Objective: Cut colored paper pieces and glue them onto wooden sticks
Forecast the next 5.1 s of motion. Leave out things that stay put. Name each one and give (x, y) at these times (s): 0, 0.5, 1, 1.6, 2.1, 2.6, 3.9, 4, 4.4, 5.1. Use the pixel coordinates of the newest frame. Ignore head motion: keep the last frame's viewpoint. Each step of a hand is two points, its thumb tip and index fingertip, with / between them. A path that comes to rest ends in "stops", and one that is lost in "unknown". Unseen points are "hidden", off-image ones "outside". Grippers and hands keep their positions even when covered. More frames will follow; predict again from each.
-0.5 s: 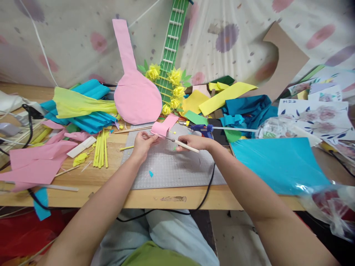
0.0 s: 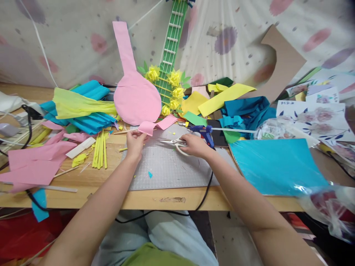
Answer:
white-handled scissors: (176, 143) (175, 144) (180, 142) (176, 142) (178, 142) (167, 131) (181, 145) (181, 145) (181, 145) (172, 142)
short wooden stick wrapped in pink paper: (141, 132) (144, 133) (146, 132) (147, 133) (148, 132) (154, 136) stops
left hand: (147, 132)/(138, 132) (152, 134)/(141, 134) (152, 133)/(141, 134) (153, 134)/(140, 134) (154, 134)/(142, 134) (159, 138)/(147, 136) (156, 136)/(145, 135) (157, 136)/(145, 135) (157, 136)/(146, 135) (160, 138)/(147, 136)
right hand: (179, 147)/(180, 142) (178, 147)/(179, 143) (176, 149)/(182, 144) (174, 150)/(181, 146) (176, 149)/(183, 146) (161, 132)/(169, 129) (179, 152)/(186, 148) (179, 151)/(186, 148) (179, 152)/(186, 148) (169, 148)/(176, 146)

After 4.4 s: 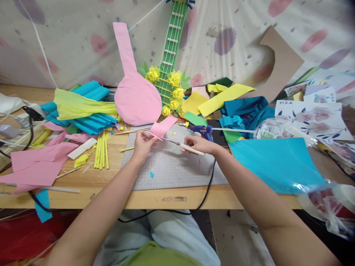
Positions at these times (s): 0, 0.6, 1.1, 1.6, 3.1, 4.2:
white-handled scissors: (182, 145) (173, 142) (172, 142) (173, 141) (189, 144) (189, 144)
pink paper strip: (163, 127) (163, 126) (163, 126) (163, 126) (171, 129) (169, 130)
short wooden stick wrapped in pink paper: (154, 136) (155, 137) (154, 136) (154, 135) (163, 145) (163, 144)
left hand: (159, 137)/(147, 136) (161, 138)/(148, 136) (160, 137)/(148, 136) (159, 137)/(148, 137) (165, 144)/(165, 141) (167, 145)/(167, 144)
right hand: (180, 152)/(187, 148) (170, 148)/(177, 146) (169, 147)/(176, 145) (171, 146)/(178, 144) (164, 138)/(162, 142) (164, 138)/(165, 143)

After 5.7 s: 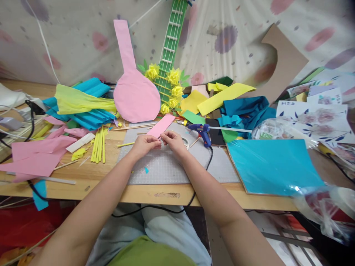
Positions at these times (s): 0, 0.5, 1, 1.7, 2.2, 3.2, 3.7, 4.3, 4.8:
white-handled scissors: (184, 141) (173, 142) (180, 136) (188, 140) (169, 137) (166, 142) stops
pink paper strip: (161, 126) (162, 125) (163, 121) (166, 143) stops
short wooden stick wrapped in pink paper: (159, 140) (150, 144) (150, 134) (169, 150) (152, 133) (151, 135) stops
left hand: (163, 142)/(161, 143) (158, 137)/(155, 136) (152, 132)/(151, 130) (172, 148)/(173, 150) (153, 132)/(153, 132) (154, 135)/(154, 138) (155, 135)/(157, 137) stops
right hand: (160, 134)/(162, 138) (176, 146)/(175, 140) (184, 143)/(181, 137) (190, 142)/(193, 142) (166, 142)/(172, 136) (162, 145)/(169, 142) (163, 148)/(170, 143) (165, 144)/(173, 143) (163, 149)/(170, 144)

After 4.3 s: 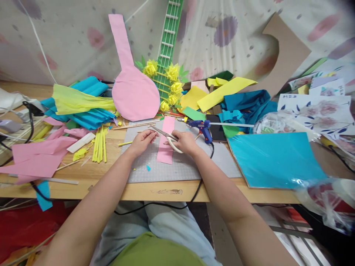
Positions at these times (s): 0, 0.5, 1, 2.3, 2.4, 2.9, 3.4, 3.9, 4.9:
left hand: (157, 133)/(158, 136) (157, 135)/(157, 135) (157, 135)/(158, 137) (157, 134)/(157, 139) (157, 134)/(158, 138) (156, 134)/(155, 134) (156, 134)/(155, 134) (156, 135)/(156, 136) (150, 128)/(146, 130)

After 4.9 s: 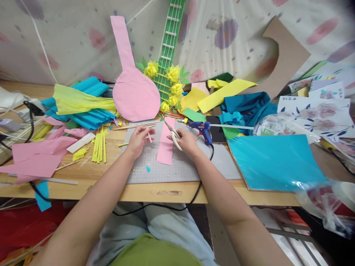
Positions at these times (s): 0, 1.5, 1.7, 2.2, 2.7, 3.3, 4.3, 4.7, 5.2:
white-handled scissors: (174, 134) (167, 139) (167, 139) (166, 139) (167, 140) (169, 140) (172, 136) (168, 140) (167, 140)
left hand: (150, 129)/(146, 131) (155, 135)/(156, 133) (155, 136)/(156, 134) (156, 136)/(157, 134) (155, 136)/(158, 136) (156, 135)/(159, 139) (155, 134)/(158, 135) stops
right hand: (168, 136)/(177, 139) (163, 148)/(170, 142) (164, 148)/(170, 142) (163, 144)/(170, 141) (163, 145)/(170, 141) (165, 147)/(172, 142) (168, 141)/(174, 140) (163, 148)/(170, 143) (163, 146)/(170, 142)

